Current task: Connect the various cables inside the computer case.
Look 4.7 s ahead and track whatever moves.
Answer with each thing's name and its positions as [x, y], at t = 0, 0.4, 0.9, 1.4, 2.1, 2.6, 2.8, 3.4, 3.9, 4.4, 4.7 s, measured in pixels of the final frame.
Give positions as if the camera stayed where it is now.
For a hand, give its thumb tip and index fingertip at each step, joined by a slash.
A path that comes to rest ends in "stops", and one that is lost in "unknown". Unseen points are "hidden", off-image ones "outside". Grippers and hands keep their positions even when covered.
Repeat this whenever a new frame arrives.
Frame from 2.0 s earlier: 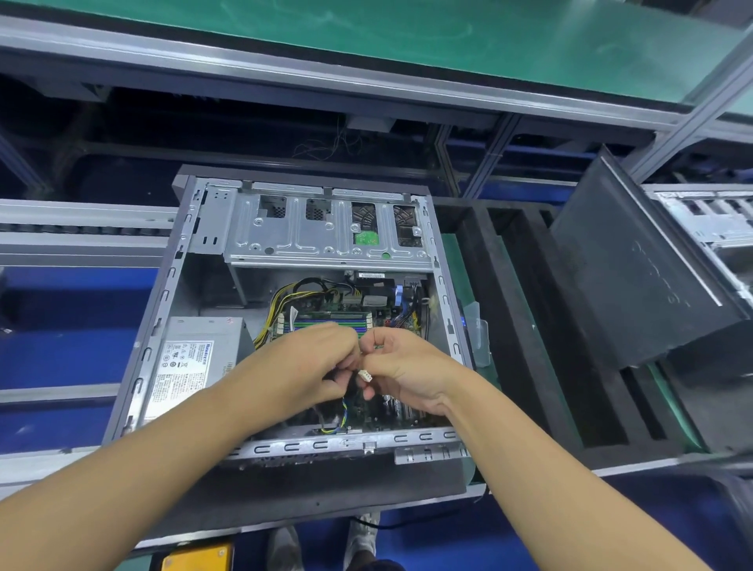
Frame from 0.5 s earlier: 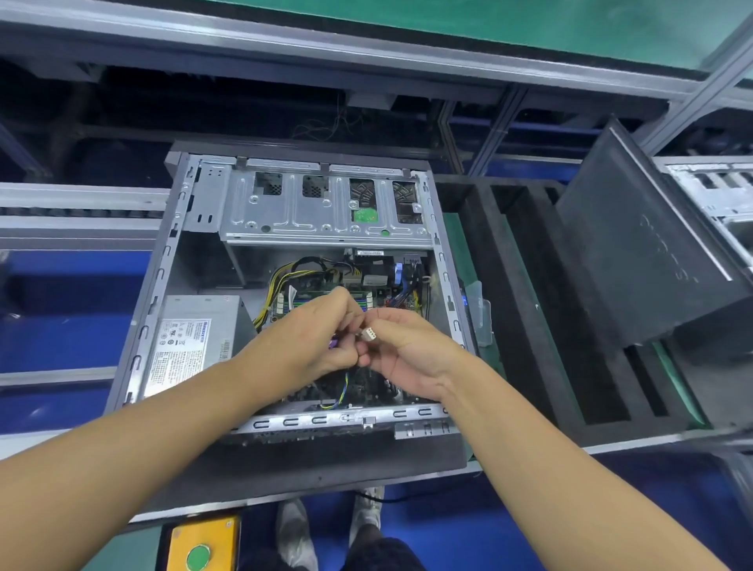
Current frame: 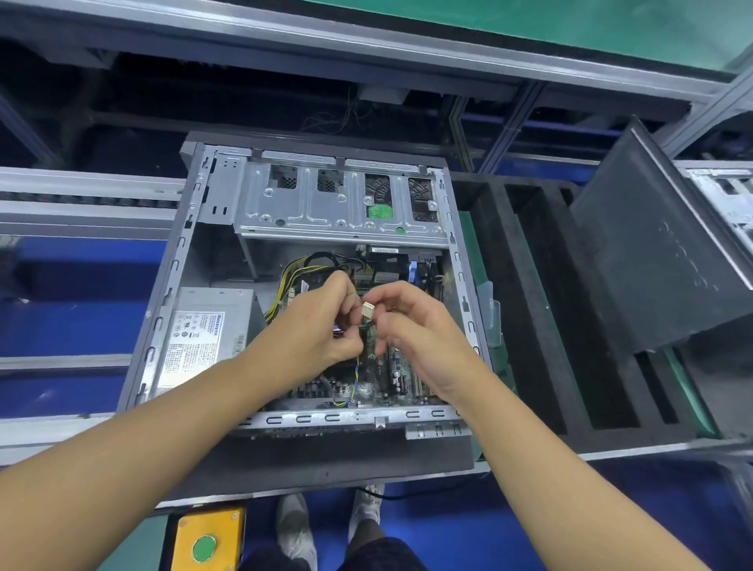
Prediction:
multicolored fan cable with white connector: [365, 316] [366, 326] [364, 316] [362, 318] [357, 318] [360, 320] [357, 323] [358, 319] [360, 317] [359, 329] [363, 332]
left hand: [357, 332]/[352, 317] [360, 331]/[345, 312] [357, 325]/[340, 304] [353, 324]/[329, 308] [357, 327]/[330, 310] [359, 328]/[336, 310] [356, 329]/[335, 313] [353, 324]/[333, 309] [352, 326]/[336, 311] [352, 320]/[333, 312] [352, 322]/[347, 313]
right hand: [372, 324]/[364, 304] [374, 316]/[372, 320] [373, 317]/[368, 314] [366, 318]/[362, 318] [363, 318]/[357, 315] [364, 320]/[362, 323] [362, 321]/[359, 322] [364, 325]/[365, 325] [366, 321]/[370, 319] [365, 328]/[357, 321] [360, 331]/[359, 327]

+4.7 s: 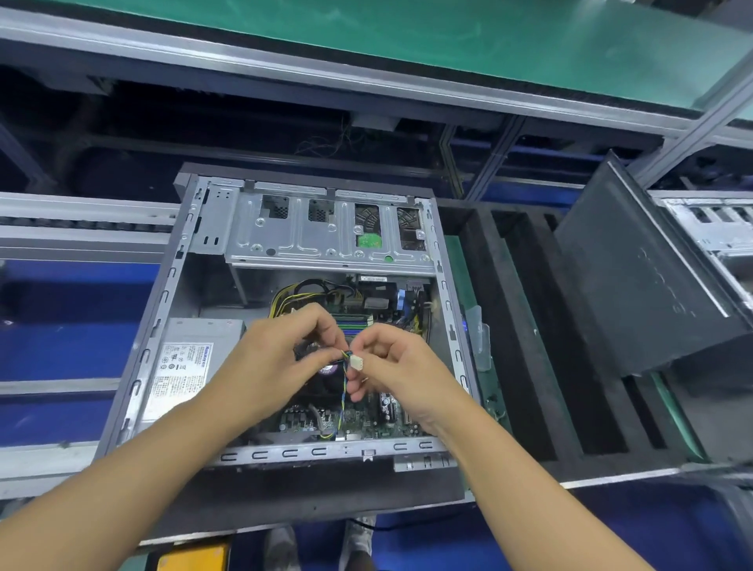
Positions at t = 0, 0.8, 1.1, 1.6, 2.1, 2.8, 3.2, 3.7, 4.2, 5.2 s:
left hand: [340, 353]/[335, 346] [341, 365]/[339, 349] [341, 358]/[333, 343] [343, 354]/[332, 332] [334, 360]/[331, 348] [345, 364]/[349, 349] [335, 367]/[347, 363] [334, 360]/[336, 356] [339, 370]/[352, 369] [328, 364]/[339, 355]
right hand: [349, 361]/[347, 358] [355, 359]/[347, 351] [350, 356]/[349, 354] [354, 356]/[348, 358] [337, 377]/[345, 346] [346, 369]/[349, 349] [349, 364]/[349, 351] [342, 381]/[344, 346] [344, 373]/[350, 338] [339, 383]/[338, 389]

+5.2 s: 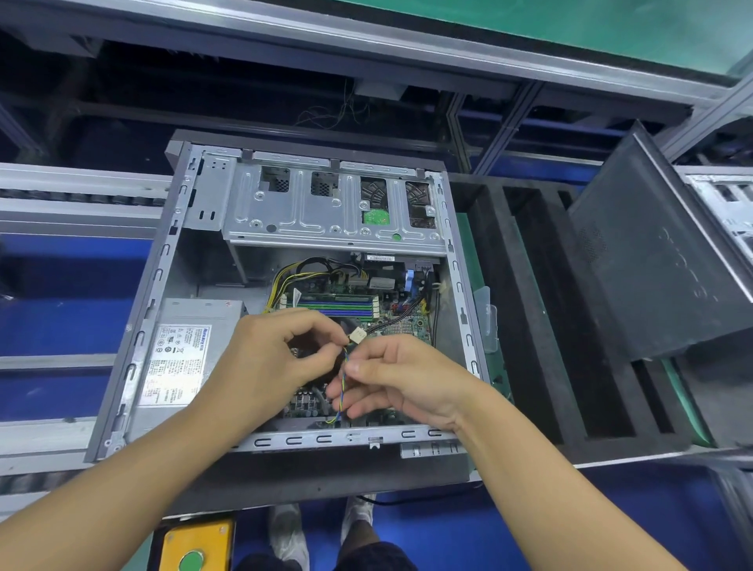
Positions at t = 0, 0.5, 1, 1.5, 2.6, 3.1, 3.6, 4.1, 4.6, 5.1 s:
multicolored fan cable with white connector: [349, 346] [355, 354] [346, 359] [350, 363] [351, 358] [349, 357] [352, 355] [350, 363] [357, 356] [352, 349]
left hand: [333, 349]/[345, 340] [338, 359]/[351, 357] [334, 363]/[347, 363] [337, 367]/[349, 367] [350, 363]/[348, 345] [343, 356]/[352, 348] [354, 379]/[349, 354] [343, 373]/[342, 357] [340, 365]/[355, 352] [345, 353]/[343, 351]
right hand: [344, 369]/[344, 375] [346, 368]/[340, 369] [356, 357]/[341, 354] [363, 354]/[354, 353] [353, 354]/[357, 345] [350, 362]/[344, 343] [360, 355]/[358, 347] [355, 355]/[350, 345] [371, 349]/[361, 348] [361, 354]/[355, 343]

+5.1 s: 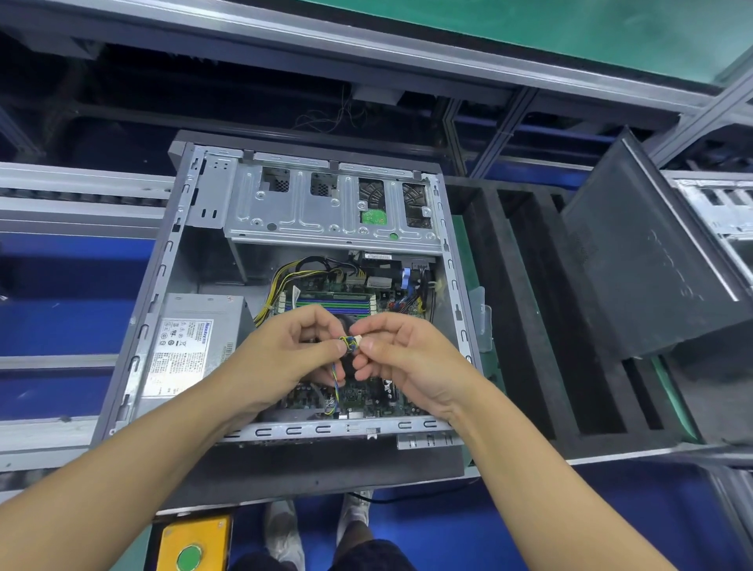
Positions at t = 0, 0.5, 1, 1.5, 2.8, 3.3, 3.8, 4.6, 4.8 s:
left hand: [343, 347]/[341, 345] [343, 350]/[346, 358] [342, 354]/[346, 363] [340, 350]/[340, 349] [344, 360]/[343, 353] [346, 357]/[339, 344] [347, 352]/[347, 338] [360, 368]/[346, 343] [361, 367]/[344, 341]
right hand: [359, 348]/[353, 337] [345, 359]/[348, 348] [352, 354]/[347, 342] [354, 352]/[348, 338] [358, 342]/[353, 324] [361, 338]/[363, 320] [362, 342]/[350, 321] [361, 343]/[360, 328] [361, 342]/[363, 323]

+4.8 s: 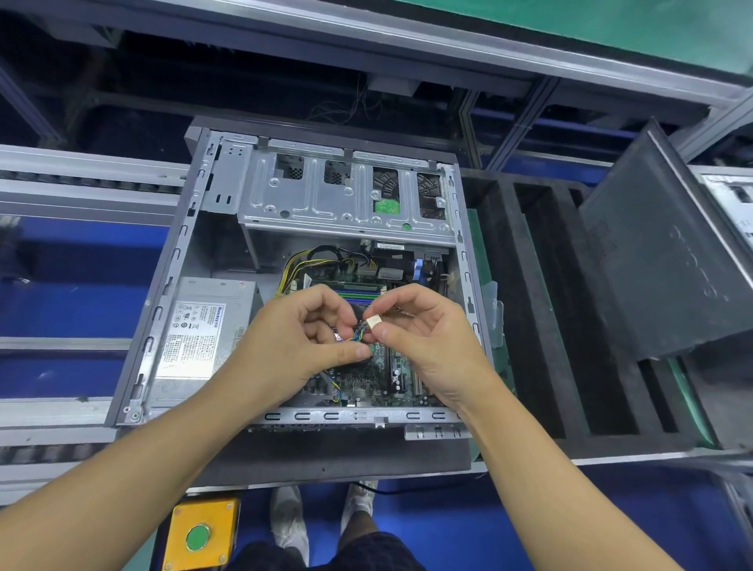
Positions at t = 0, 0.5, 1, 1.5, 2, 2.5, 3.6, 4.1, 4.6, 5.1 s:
multicolored fan cable with white connector: [361, 331] [365, 328] [365, 329] [369, 328] [374, 327] [378, 321] [366, 337] [371, 339] [365, 324] [358, 328]
left hand: [371, 354]/[355, 328] [359, 335]/[359, 328] [352, 327]/[353, 326] [364, 328]/[369, 321] [369, 329]/[365, 335] [366, 330]/[371, 323] [375, 342]/[362, 344] [393, 338]/[392, 346] [372, 323]/[359, 335] [349, 328]/[352, 333]
right hand: [372, 330]/[374, 311] [375, 332]/[387, 320] [363, 336]/[370, 320] [373, 337]/[376, 321] [375, 335]/[383, 318] [379, 327]/[388, 312] [372, 339]/[367, 331] [381, 333]/[372, 320] [355, 343]/[352, 350] [363, 342]/[364, 346]

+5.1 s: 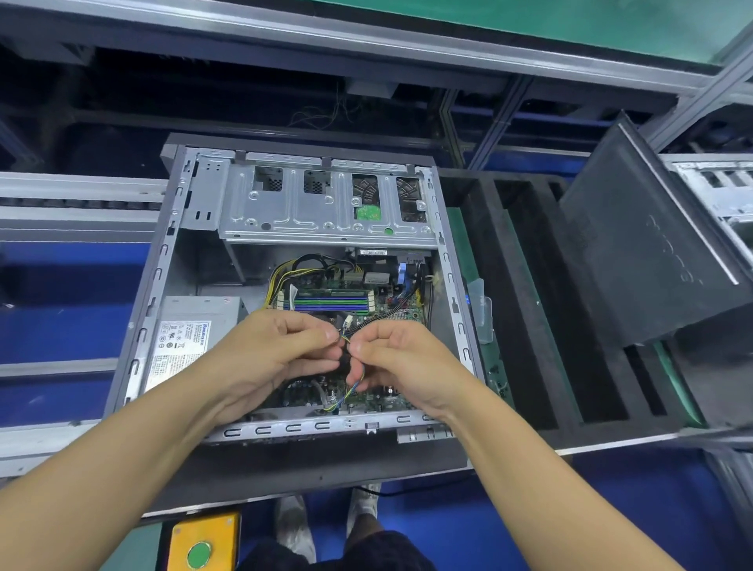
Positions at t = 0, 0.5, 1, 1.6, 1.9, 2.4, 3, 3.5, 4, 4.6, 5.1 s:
multicolored fan cable with white connector: [345, 337] [347, 336] [352, 340] [349, 343] [350, 351] [353, 350] [349, 355] [344, 341] [343, 333] [348, 333] [354, 360]
left hand: [334, 337]/[339, 342] [348, 354]/[342, 345] [351, 359]/[347, 342] [348, 355]/[349, 345] [347, 356]/[349, 345] [351, 355]/[348, 347] [337, 348]/[339, 357] [336, 329]/[339, 333] [340, 330]/[346, 323] [346, 350]/[352, 328] [341, 350]/[347, 346]
right hand: [351, 349]/[351, 354] [349, 352]/[348, 358] [350, 356]/[351, 359] [351, 355]/[346, 356] [350, 343]/[340, 330] [361, 345]/[361, 339] [359, 352]/[361, 347] [359, 345]/[353, 339] [352, 338]/[349, 327] [355, 337]/[357, 326] [373, 359]/[373, 359]

